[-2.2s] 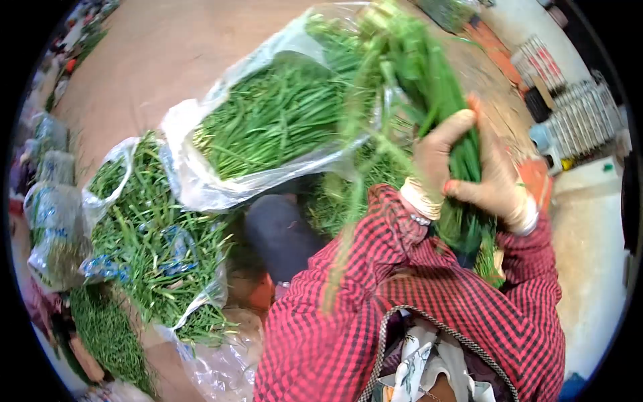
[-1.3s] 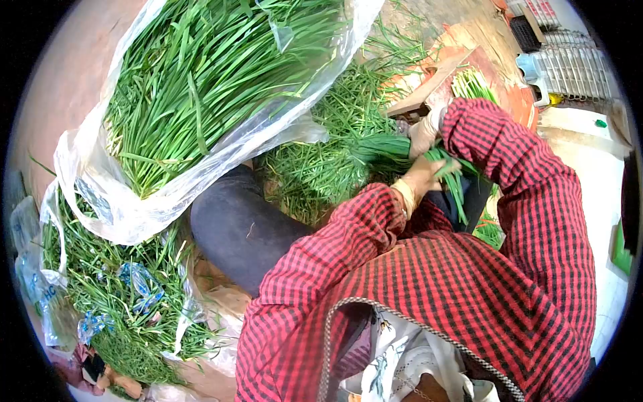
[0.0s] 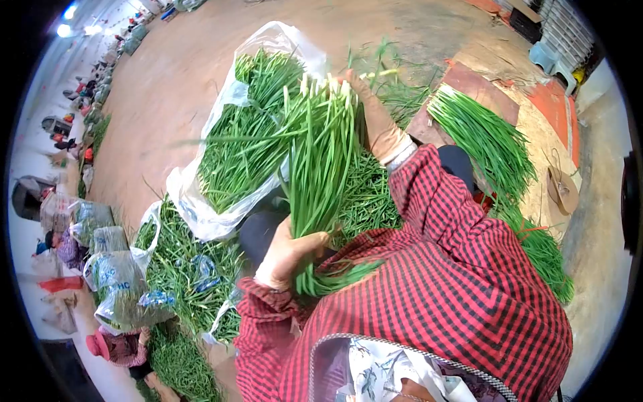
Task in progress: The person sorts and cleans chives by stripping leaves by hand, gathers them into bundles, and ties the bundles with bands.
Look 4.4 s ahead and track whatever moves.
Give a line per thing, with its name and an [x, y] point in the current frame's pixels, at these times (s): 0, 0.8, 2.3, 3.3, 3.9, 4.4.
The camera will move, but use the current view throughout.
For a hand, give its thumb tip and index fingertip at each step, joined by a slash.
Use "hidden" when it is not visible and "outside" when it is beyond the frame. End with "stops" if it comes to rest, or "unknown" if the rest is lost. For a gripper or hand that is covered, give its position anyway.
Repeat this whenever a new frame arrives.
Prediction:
handful of green chives: [318, 176] [293, 220] [326, 230] [328, 233] [346, 228] [325, 224]
left hand: [327, 235]/[328, 215] [303, 275]/[310, 257] [316, 283]/[307, 253] [313, 287]/[305, 248] [325, 282]/[318, 240] [307, 280]/[300, 239]
right hand: [347, 80]/[330, 86] [397, 99]/[398, 99] [364, 156]/[364, 149] [365, 153]/[377, 135] [333, 152]/[331, 150] [356, 160]/[368, 148]

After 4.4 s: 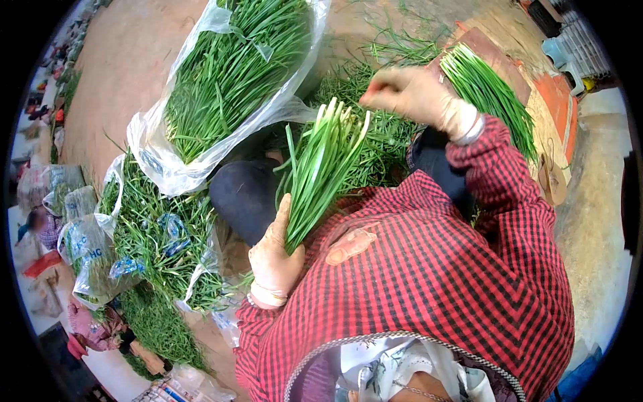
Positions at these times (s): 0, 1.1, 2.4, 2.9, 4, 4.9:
handful of green chives: [318, 181] [325, 185] [307, 169] [312, 173] [313, 173] [331, 179]
left hand: [293, 248]/[286, 199] [280, 249]/[293, 207] [286, 240]/[271, 201] [292, 243]/[279, 205] [296, 242]/[283, 207] [319, 244]/[310, 214]
right hand: [366, 105]/[379, 93] [364, 88]/[360, 95] [347, 111]/[341, 93] [346, 107]/[346, 100] [351, 98]/[348, 92] [356, 104]/[356, 108]

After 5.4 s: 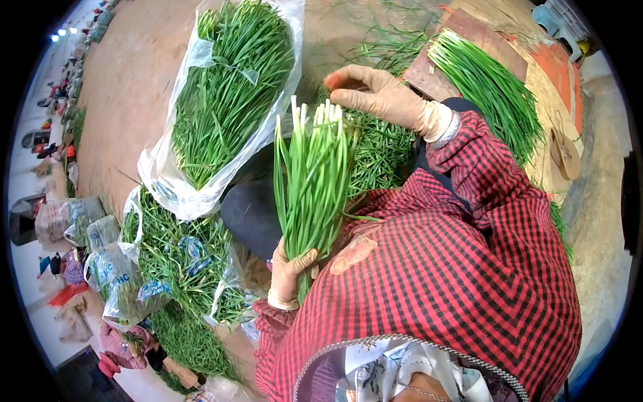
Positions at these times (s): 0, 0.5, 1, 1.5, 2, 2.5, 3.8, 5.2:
handful of green chives: [311, 191] [306, 189] [308, 192] [310, 190] [310, 191] [310, 189] [305, 137] [337, 166]
left hand: [315, 249]/[307, 230] [300, 250]/[318, 232] [312, 251]/[321, 230] [304, 254]/[317, 231] [311, 249]/[319, 228] [319, 241]/[315, 221] [311, 205]/[330, 189] [263, 97]/[271, 81]
right hand: [334, 105]/[331, 93] [368, 81]/[372, 86] [323, 131]/[317, 112] [371, 52]/[372, 44] [330, 119]/[325, 121] [318, 128]/[314, 93] [313, 146]/[283, 148] [304, 107]/[298, 93]

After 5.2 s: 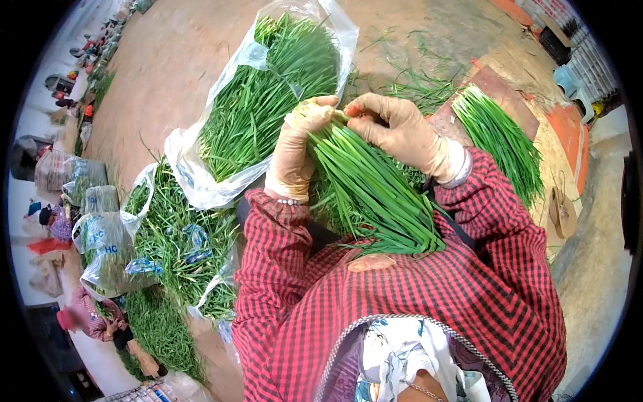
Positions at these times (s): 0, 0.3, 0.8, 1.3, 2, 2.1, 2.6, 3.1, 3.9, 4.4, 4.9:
handful of green chives: [370, 183] [342, 164] [282, 107] [292, 138] [419, 109] [434, 120] [527, 128] [498, 129] [501, 121] stops
red tie band: hidden hidden hidden hidden hidden hidden hidden [472, 153] [514, 103] [465, 147] [481, 144]
left hand: [323, 111]/[329, 99] [310, 79]/[311, 65] [199, 48]/[202, 43] [178, 86]/[184, 81] [411, 26]/outside [424, 96]/[409, 71] [386, 143]/[385, 142] [463, 139]/[464, 141] [475, 148]/[469, 146] [472, 138]/[477, 139] [483, 142]/[483, 146]
right hand: [354, 128]/[350, 116] [371, 64]/[364, 46] [367, 173]/[366, 161] [438, 98]/[419, 102] [381, 88]/[371, 48] [441, 58]/[431, 46] [562, 85]/[556, 79] [490, 106]/[498, 88] [507, 100]/[506, 107] [490, 103]/[497, 109] [499, 103]/[498, 103]

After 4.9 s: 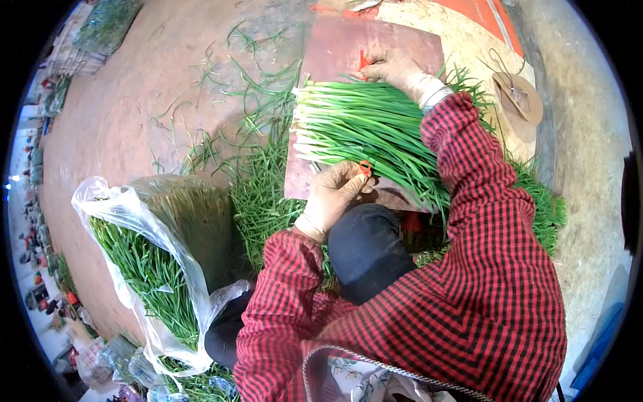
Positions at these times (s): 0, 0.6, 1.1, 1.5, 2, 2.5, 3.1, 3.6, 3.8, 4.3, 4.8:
handful of green chives: [370, 129] [380, 153] [379, 157] [378, 156] [371, 153] [381, 157] [409, 134] [366, 116] [371, 79] [384, 86] [371, 123]
large bunch of cleaned chives: [370, 133] [379, 154] [379, 158] [378, 158] [371, 154] [381, 158] [408, 133] [366, 116] [371, 79] [384, 85] [371, 122]
red tie band: [365, 168] [341, 158] [346, 156] [347, 154] [349, 167] [357, 157] [344, 143] [336, 133] [348, 124] [320, 142] [314, 138]
left hand: [364, 174]/[367, 174] [345, 173]/[349, 173] [348, 167]/[351, 170] [348, 166]/[349, 170] [280, 138]/[275, 142] [333, 129]/[327, 122] [355, 182]/[351, 129] [347, 158]/[320, 117] [376, 161]/[321, 85] [349, 165]/[323, 132] [326, 186]/[300, 161]
right hand: [360, 74]/[360, 69] [348, 145]/[342, 138] [353, 153]/[338, 142] [342, 146]/[340, 139] [341, 142]/[342, 137] [359, 122]/[359, 122] [350, 156]/[352, 152] [359, 186]/[355, 169] [351, 193]/[349, 127] [348, 181]/[347, 164] [321, 162]/[318, 146]

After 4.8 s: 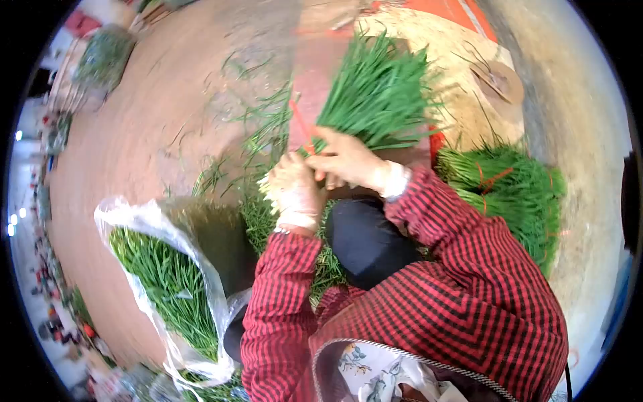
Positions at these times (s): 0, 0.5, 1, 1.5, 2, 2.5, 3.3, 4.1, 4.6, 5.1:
handful of green chives: [352, 121] [368, 129] [355, 83] [546, 230] [487, 237] [500, 231] stops
large bunch of cleaned chives: [352, 121] [368, 129] [355, 83] [546, 230] [487, 237] [500, 231] stops
red tie band: [307, 143] [335, 152] [312, 133] [540, 229] [482, 217] [492, 205] stops
left hand: [324, 183]/[298, 163] [346, 188]/[315, 143] [384, 152]/[360, 119] [447, 217]/[444, 181] [328, 221]/[323, 199] [293, 221]/[294, 205] [292, 228]/[292, 212] [271, 249]/[269, 237] [452, 194]/[455, 186] [462, 188]/[456, 194]
right hand: [314, 157]/[311, 146] [344, 149]/[340, 175] [416, 157]/[389, 136] [543, 240]/[550, 226] [497, 237]/[482, 247] [535, 224]/[535, 222] [543, 224]/[542, 229] [414, 155]/[418, 155] [430, 198]/[426, 197] [416, 197]/[414, 191]

